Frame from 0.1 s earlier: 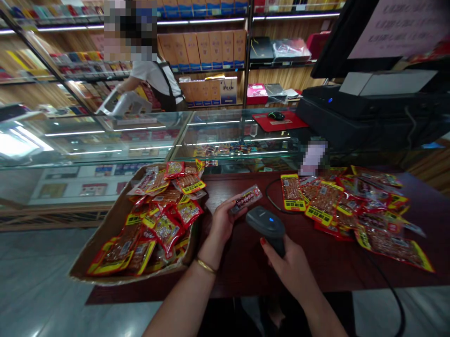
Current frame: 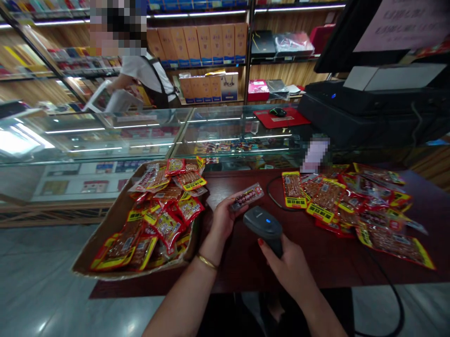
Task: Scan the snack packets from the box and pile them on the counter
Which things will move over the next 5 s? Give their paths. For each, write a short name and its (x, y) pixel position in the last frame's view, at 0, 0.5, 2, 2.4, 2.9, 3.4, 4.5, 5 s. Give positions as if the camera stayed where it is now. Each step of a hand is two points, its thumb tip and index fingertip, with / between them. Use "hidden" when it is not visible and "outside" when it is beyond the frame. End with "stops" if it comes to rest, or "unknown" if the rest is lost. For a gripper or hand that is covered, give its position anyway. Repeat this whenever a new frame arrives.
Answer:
handheld barcode scanner: (265, 227) (267, 233) (303, 230) (289, 231) (291, 235) (301, 237) (283, 254) (306, 253)
clear narrow snack packet: (247, 198) (246, 198) (332, 178) (332, 178) (332, 178) (332, 178) hidden hidden
yellow-edged snack packet: (156, 178) (156, 178) (156, 178) (156, 178) (163, 188) (226, 214) (236, 218) (267, 209)
left hand: (235, 199)/(239, 195) (233, 199)/(238, 194) (229, 207)/(234, 198) (154, 207)/(162, 197) (156, 199)/(161, 197) (222, 206)/(232, 205) (232, 209)/(245, 212) (266, 210)/(269, 202)
right hand: (262, 239)/(260, 236) (263, 246)/(262, 248) (292, 246)/(296, 255) (283, 250)/(286, 255) (285, 254)/(287, 257) (291, 257)/(293, 262) (288, 272)/(277, 259) (307, 271)/(297, 260)

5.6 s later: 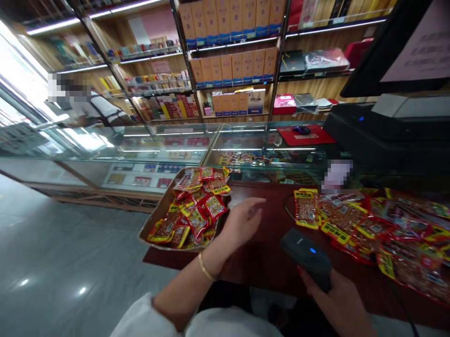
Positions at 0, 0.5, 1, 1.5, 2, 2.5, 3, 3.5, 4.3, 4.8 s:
handheld barcode scanner: (308, 255) (289, 250) (294, 251) (297, 252) (295, 259) (297, 259) (299, 256) (323, 263) (297, 254) (310, 256)
yellow-edged snack packet: (190, 181) (190, 179) (189, 186) (249, 210) (257, 217) (256, 216) (256, 216) (321, 211) (307, 219) (307, 219)
clear narrow snack packet: hidden hidden hidden (197, 192) (197, 192) (197, 192) (197, 192) (197, 192) (190, 193) (243, 207)
left hand: (260, 210)/(265, 201) (200, 180)/(193, 180) (196, 196)/(190, 184) (248, 212)/(248, 204) (253, 221)/(252, 213) (249, 217)/(250, 212) (250, 217)/(250, 212) (316, 209)/(318, 204) (191, 201)/(202, 192) (245, 210)/(242, 212)
right hand: (302, 270)/(305, 274) (287, 265)/(286, 262) (290, 265)/(289, 262) (293, 265)/(291, 264) (295, 274)/(289, 264) (298, 273)/(291, 264) (300, 271)/(293, 261) (318, 276)/(316, 274) (294, 268)/(292, 264) (301, 269)/(304, 275)

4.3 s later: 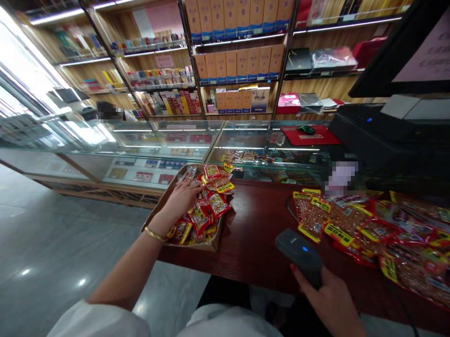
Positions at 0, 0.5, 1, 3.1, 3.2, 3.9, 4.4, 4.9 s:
handheld barcode scanner: (300, 254) (313, 257) (305, 258) (299, 257) (298, 257) (307, 260) (306, 261) (300, 268)
clear narrow snack packet: (193, 190) (248, 205) (254, 218) (323, 215) stops
yellow-edged snack packet: hidden hidden hidden (192, 189) (191, 187) (239, 205) (248, 225) (249, 226)
left hand: (194, 198)/(205, 189) (249, 209)/(246, 211) (252, 210)/(259, 217) unknown
right hand: (297, 268)/(294, 264) (304, 269)/(306, 275) (300, 273)/(297, 270) (296, 271)/(294, 266) (293, 270)/(292, 264) (301, 275)/(299, 274) (302, 275)/(298, 272) (300, 283)/(292, 271)

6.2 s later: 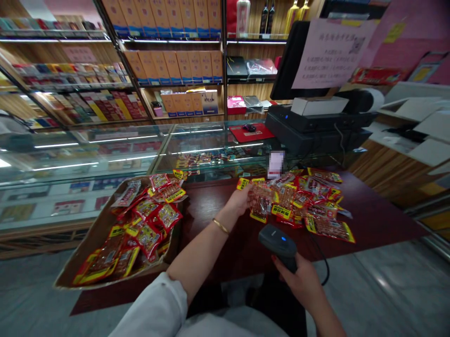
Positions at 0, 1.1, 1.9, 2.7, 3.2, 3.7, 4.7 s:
handheld barcode scanner: (279, 243) (253, 241) (261, 244) (251, 248) (287, 254) (263, 249) (265, 246)
yellow-edged snack packet: (259, 192) (277, 193) stops
small red snack packet: (146, 207) (140, 215) (212, 230) (205, 222) (263, 222) (283, 237) (283, 237)
small red snack packet: (168, 216) (168, 216) (168, 216) (168, 216) (168, 216) (176, 219) (218, 230)
left hand: (254, 186)/(255, 189) (140, 220)/(152, 211) (213, 233)/(219, 225) (207, 232)/(211, 221) (259, 234)/(267, 218) (178, 223)/(184, 214) (209, 233)/(219, 227)
right hand: (275, 257)/(275, 259) (247, 258)/(251, 260) (256, 257)/(259, 260) (249, 261)/(249, 260) (278, 265)/(282, 274) (257, 266)/(264, 274) (258, 260)/(264, 269)

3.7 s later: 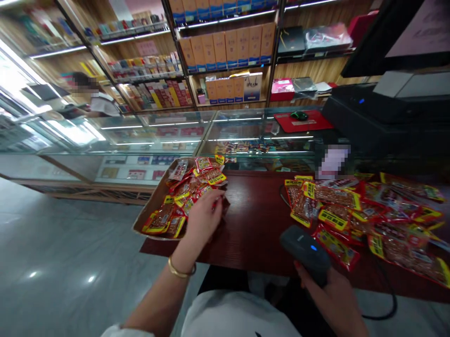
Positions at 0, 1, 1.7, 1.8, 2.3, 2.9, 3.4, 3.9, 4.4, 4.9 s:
handheld barcode scanner: (307, 252) (311, 249) (294, 252) (293, 252) (314, 255) (332, 258) (291, 245) (304, 247) (312, 250) (290, 254)
small red snack packet: (217, 198) (256, 218) (248, 210) (248, 210) (272, 218) (327, 231) stops
small red snack packet: (194, 211) (194, 211) (194, 211) (194, 211) (194, 211) (194, 211) (191, 213) (192, 194) (255, 218) (245, 213)
left hand: (221, 203)/(226, 196) (249, 219)/(259, 216) (245, 217)/(250, 210) (245, 217)/(250, 210) (268, 222)/(274, 211) (249, 215)/(260, 211) (186, 216)/(198, 203) (189, 198)/(193, 193) (246, 221)/(245, 207) (246, 205)/(244, 202)
right hand: (298, 266)/(305, 278) (300, 262)/(305, 272) (289, 264)/(288, 265) (289, 263)/(288, 264) (308, 267)/(305, 266) (315, 269)/(321, 278) (285, 259)/(288, 263) (295, 260)/(301, 270) (301, 261)/(308, 273) (289, 267)/(285, 261)

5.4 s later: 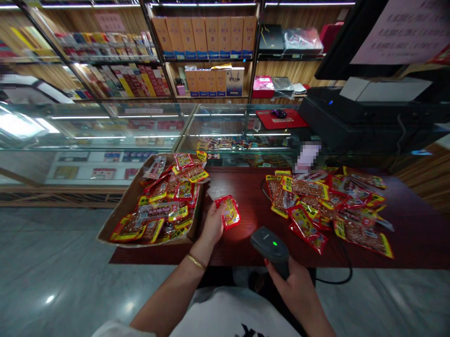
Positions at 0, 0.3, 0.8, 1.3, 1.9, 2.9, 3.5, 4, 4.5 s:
handheld barcode scanner: (271, 247) (280, 249) (303, 254) (280, 245) (278, 246) (278, 247) (284, 247) (300, 251) (290, 248)
small red snack packet: (228, 211) (240, 214) (308, 199) stops
small red snack packet: (184, 190) (184, 190) (184, 190) (184, 190) (176, 198) (235, 200) (235, 199) (282, 187) (307, 199)
left hand: (227, 203)/(225, 200) (237, 203)/(238, 201) (289, 197)/(288, 188) (177, 197)/(177, 189) (170, 200)/(169, 190) (236, 204)/(235, 199) (237, 204)/(235, 199) (281, 191)/(282, 190) (215, 197)/(221, 190)
right hand: (270, 261)/(267, 256) (277, 261)/(273, 256) (294, 267)/(295, 278) (272, 259)/(272, 258) (273, 258)/(271, 255) (275, 261)/(272, 253) (280, 259)/(278, 255) (294, 260)/(289, 259) (282, 261)/(283, 261)

